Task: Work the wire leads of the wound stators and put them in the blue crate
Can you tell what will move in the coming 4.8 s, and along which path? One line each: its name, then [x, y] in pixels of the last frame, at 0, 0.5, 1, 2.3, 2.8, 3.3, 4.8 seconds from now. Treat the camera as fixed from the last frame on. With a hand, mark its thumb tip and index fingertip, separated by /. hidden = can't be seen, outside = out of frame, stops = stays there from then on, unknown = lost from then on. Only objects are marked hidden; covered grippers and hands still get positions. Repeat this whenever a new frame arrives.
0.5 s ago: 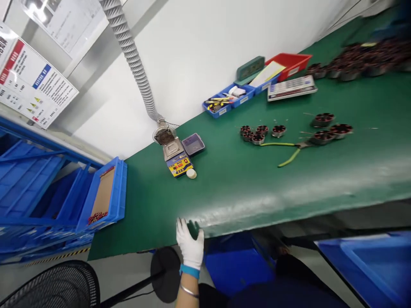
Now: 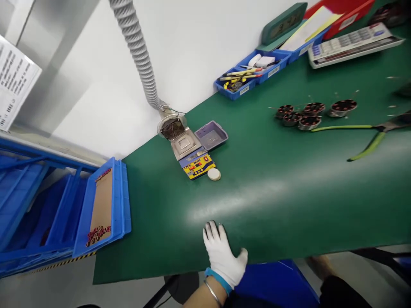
green-handled cutting pliers: [374, 133] [374, 133] [374, 133] [280, 191] hidden hidden [179, 224]
bunch of wound stators: [305, 115] [305, 115] [305, 115] [305, 115] [305, 115] [305, 115] [252, 184]
left hand: [243, 252]/[219, 225] [248, 246]/[227, 218] [260, 227]/[243, 200] [222, 233]/[206, 214] unknown

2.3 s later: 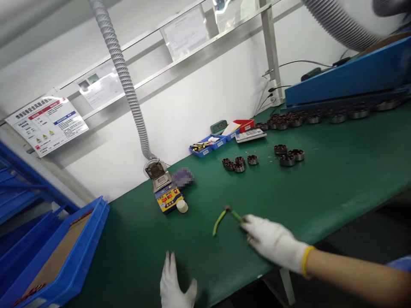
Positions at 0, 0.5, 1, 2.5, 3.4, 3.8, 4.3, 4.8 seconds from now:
green-handled cutting pliers: [227, 215] hidden hidden [142, 266] stops
small round jar: [182, 207] [182, 207] [182, 207] [182, 207] [182, 207] [182, 207] [181, 211] [175, 233]
white jar lid: [181, 204] [181, 204] [181, 204] [181, 204] [181, 204] [182, 204] [181, 208] [174, 229]
bunch of wound stators: [237, 163] [237, 163] [237, 163] [211, 217] [215, 200] stops
right hand: [245, 236]/[241, 232] [257, 169]/[260, 156] [263, 154]/[270, 149] [212, 224]/[206, 209] [200, 219]/[193, 208] [199, 222]/[190, 208] [198, 223]/[189, 208] [176, 239]/[169, 222]

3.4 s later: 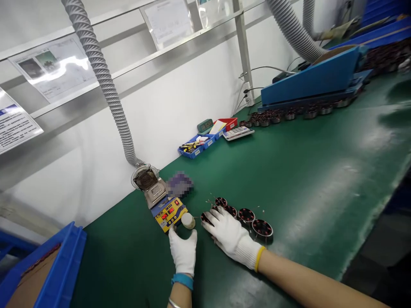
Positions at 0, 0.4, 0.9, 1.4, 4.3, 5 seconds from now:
small round jar: [188, 222] [188, 224] [188, 230] [187, 265] [191, 256] [163, 277]
white jar lid: [187, 219] [187, 221] [187, 227] [186, 261] [139, 264] [139, 264]
left hand: [190, 230]/[175, 224] [197, 226]/[178, 222] [194, 230]/[172, 225] [190, 268]/[166, 249] [206, 275]/[175, 243] [170, 282]/[148, 252]
right hand: [213, 238]/[202, 224] [215, 243]/[201, 226] [215, 245]/[201, 228] [191, 276]/[176, 250] [258, 279]/[242, 242] outside/[169, 261]

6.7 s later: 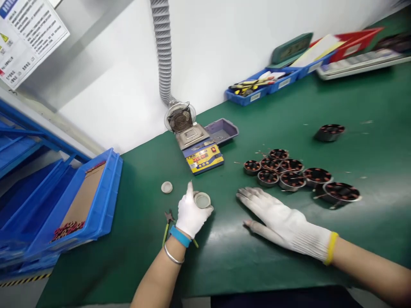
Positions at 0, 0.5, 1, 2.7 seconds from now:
small round jar: [202, 201] [220, 191] stops
copper-wound stator: [340, 193] [342, 194] hidden [235, 220]
left hand: [208, 208]/[191, 181] [227, 197]/[212, 173] [221, 195]/[229, 201] [219, 197]/[240, 213]
right hand: [247, 216]/[238, 192] [327, 193]/[335, 184] unknown

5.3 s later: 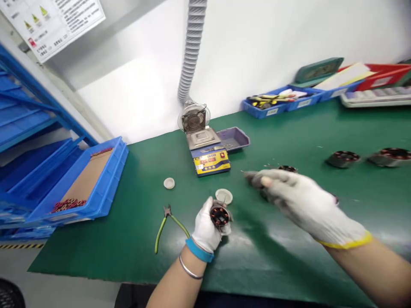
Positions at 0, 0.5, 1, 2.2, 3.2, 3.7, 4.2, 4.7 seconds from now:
copper-wound stator: [220, 216] [227, 227] [237, 237] [219, 214] [213, 211] [211, 213] stops
small metal scraper: hidden hidden hidden hidden [216, 127] [210, 131] [209, 132] [205, 132]
left hand: [213, 190]/[223, 207] [226, 203]/[228, 210] [231, 206]/[242, 226] [210, 194]/[227, 211] [200, 195]/[219, 204] [196, 203]/[218, 205] [196, 200]/[216, 205] [195, 199]/[214, 204]
right hand: [251, 181]/[251, 181] [227, 207]/[226, 212] [238, 223]/[232, 226] [227, 183]/[228, 192] [215, 127]/[217, 126] [214, 131]/[214, 128] [215, 131]/[211, 130] [211, 133]/[206, 132]

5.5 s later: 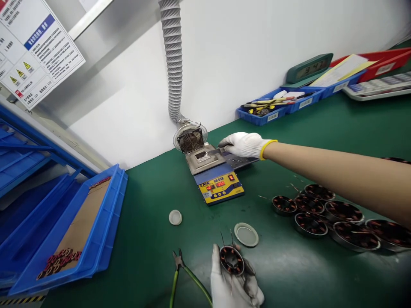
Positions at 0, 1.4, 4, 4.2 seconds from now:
small metal scraper: [218, 149] [207, 157] hidden [210, 145]
right hand: [221, 151]/[221, 146] [207, 159]/[213, 160] unknown

